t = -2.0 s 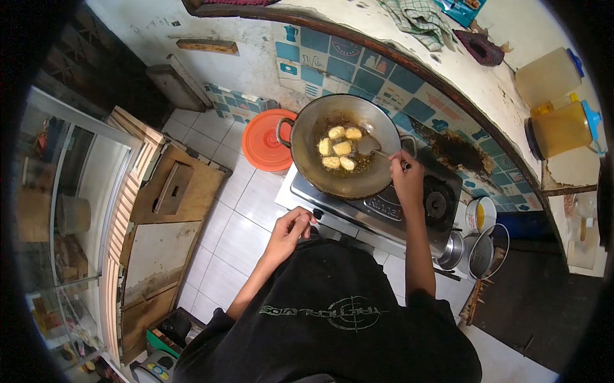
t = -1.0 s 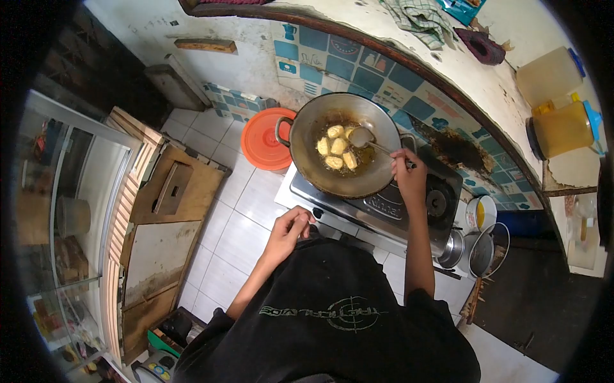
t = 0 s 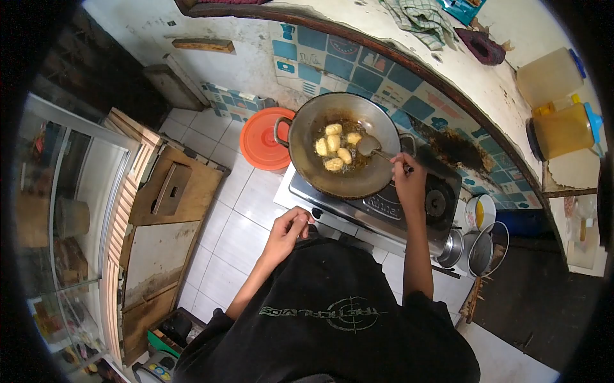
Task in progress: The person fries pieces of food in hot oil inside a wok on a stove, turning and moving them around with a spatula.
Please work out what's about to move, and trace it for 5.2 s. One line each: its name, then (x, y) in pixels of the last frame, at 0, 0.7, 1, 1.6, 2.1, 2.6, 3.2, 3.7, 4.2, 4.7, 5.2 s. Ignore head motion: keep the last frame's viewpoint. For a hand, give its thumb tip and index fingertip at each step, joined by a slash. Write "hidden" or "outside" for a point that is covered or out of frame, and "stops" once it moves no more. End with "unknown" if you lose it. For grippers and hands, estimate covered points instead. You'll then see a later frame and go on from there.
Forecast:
metal spatula: (383, 154) (379, 157) (378, 160) (378, 155) (379, 154) (380, 160) (381, 156) (371, 166) (374, 173) (364, 163) (371, 161)
golden fried food piece: (333, 164) (333, 164) (333, 164) (333, 164) (333, 164) (333, 164) (333, 164) (339, 152) (338, 151) (335, 147) (346, 147)
golden fried food piece: (344, 155) (342, 147) (343, 141) (348, 142) (347, 144) (350, 145) (344, 140) (344, 140) (344, 140) (348, 139) (350, 147)
right hand: (397, 159)/(394, 161) (393, 156)/(390, 161) (393, 155)/(389, 159) (393, 155)/(389, 158) (394, 157)/(390, 162) (395, 158)/(392, 160) (394, 158)/(391, 162) (388, 157)/(382, 163) (384, 163)/(383, 168) stops

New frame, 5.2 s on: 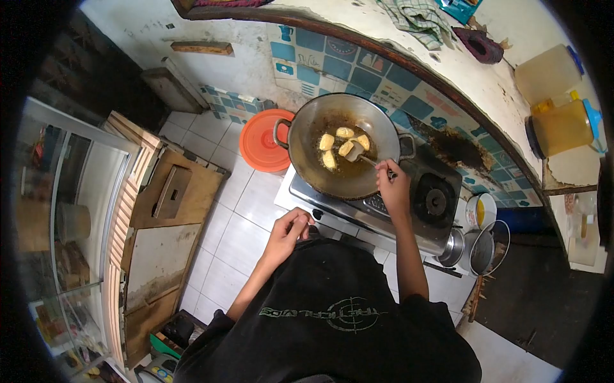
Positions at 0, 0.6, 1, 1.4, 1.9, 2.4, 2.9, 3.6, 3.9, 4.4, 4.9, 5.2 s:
metal spatula: (370, 162) (377, 160) (395, 158) (379, 170) (385, 181) (363, 171) (368, 171) (406, 176) (376, 159) (363, 158) (369, 155) (398, 149)
golden fried food piece: (344, 132) (344, 132) (344, 132) (344, 132) (344, 132) (344, 132) (363, 153) (380, 158) stops
golden fried food piece: (363, 142) (359, 141) (359, 141) (358, 147) (364, 162) (350, 153) (358, 151) (376, 151) stops
golden fried food piece: (329, 160) (329, 160) (329, 160) (329, 160) (329, 160) (332, 148) (368, 163) stops
golden fried food piece: (326, 142) (326, 142) (326, 142) (326, 142) (326, 142) (337, 131) (357, 136) (360, 138) (360, 138) (355, 131) stops
golden fried food piece: (349, 148) (351, 156) (351, 156) (351, 156) (359, 177) (344, 169) (372, 178) stops
left hand: (305, 215)/(312, 224) (304, 217)/(311, 226) (300, 216)/(298, 229) (323, 252)/(305, 270) (341, 264)/(323, 280) (335, 278)/(319, 291) (330, 278)/(314, 291) (331, 270)/(315, 283) stops
right hand: (380, 166)/(379, 168) (389, 172)/(390, 171) (401, 173)/(401, 171) (392, 176)/(387, 178) (399, 176)/(394, 184) (375, 177)/(369, 183) (378, 181)/(373, 186) (412, 179)/(410, 180) (385, 170)/(383, 172) (371, 167)/(368, 169) (382, 171)/(379, 171) (403, 167)/(400, 165)

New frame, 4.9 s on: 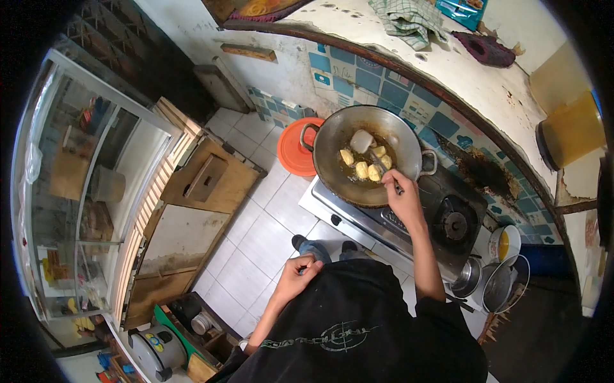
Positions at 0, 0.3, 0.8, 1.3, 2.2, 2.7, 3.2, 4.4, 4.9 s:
metal spatula: (378, 161) (410, 158) (395, 171) (390, 171) (408, 168) (396, 177) (392, 174) (387, 164) (401, 181)
right hand: (389, 178)/(387, 178) (413, 177)/(411, 176) (405, 182)/(398, 184) (400, 186)/(395, 189) (409, 190)/(407, 188) (406, 192)/(400, 193) (408, 195)/(402, 199) (402, 184)/(396, 187) (407, 202)/(403, 204)

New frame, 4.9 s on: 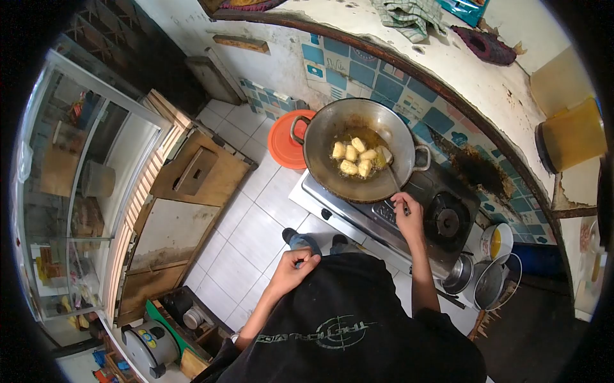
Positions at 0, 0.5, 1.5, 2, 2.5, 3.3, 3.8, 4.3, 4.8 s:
metal spatula: (393, 177) (373, 181) (369, 168) (373, 172) (371, 194) (353, 189) (374, 186) (381, 176) (374, 175)
left hand: (318, 257)/(298, 267) (317, 257)/(298, 266) (317, 258)/(299, 268) (316, 257)/(297, 266) (317, 256)/(299, 264) (292, 245)/(272, 249) (278, 244)/(262, 249) (292, 242)/(272, 248) (329, 250)/(308, 257)
right hand: (399, 198)/(395, 200) (384, 196)/(376, 199) (376, 197)/(375, 197) (377, 201)/(376, 201) (375, 226)/(375, 225) (360, 218)/(357, 221) (375, 217)/(374, 216) (391, 191)/(385, 193) (386, 183)/(378, 188)

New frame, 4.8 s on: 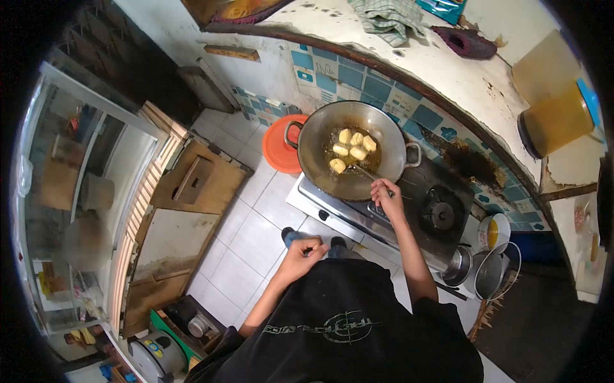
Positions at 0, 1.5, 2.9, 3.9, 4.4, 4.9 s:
metal spatula: (366, 173) (395, 160) (394, 149) (364, 165) (368, 158) (381, 157)
left hand: (327, 247)/(308, 255) (323, 240)/(317, 246) (323, 242)/(320, 244) stops
right hand: (378, 181)/(372, 186) (406, 152)/(406, 159) (404, 163)/(400, 159) (385, 184)/(380, 183) (388, 177)/(383, 175) (397, 167)/(391, 166)

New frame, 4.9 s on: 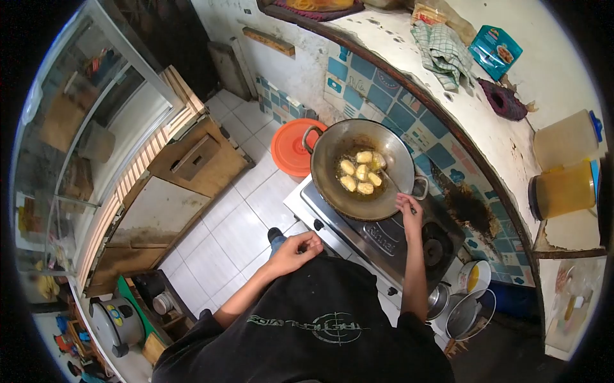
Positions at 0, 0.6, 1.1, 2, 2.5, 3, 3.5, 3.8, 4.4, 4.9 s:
metal spatula: (391, 183) (377, 192) (403, 195) (375, 203) (391, 199) (406, 187) (377, 195) (374, 194) (410, 191) (386, 189)
right hand: (404, 197)/(398, 194) (391, 213)/(385, 212) (405, 215)/(401, 213) (391, 209)/(381, 207) (403, 212)/(398, 212) (411, 204)/(407, 204) (391, 203)/(382, 203) (398, 202)/(388, 201) (421, 203)/(413, 203) (401, 201)/(393, 198)

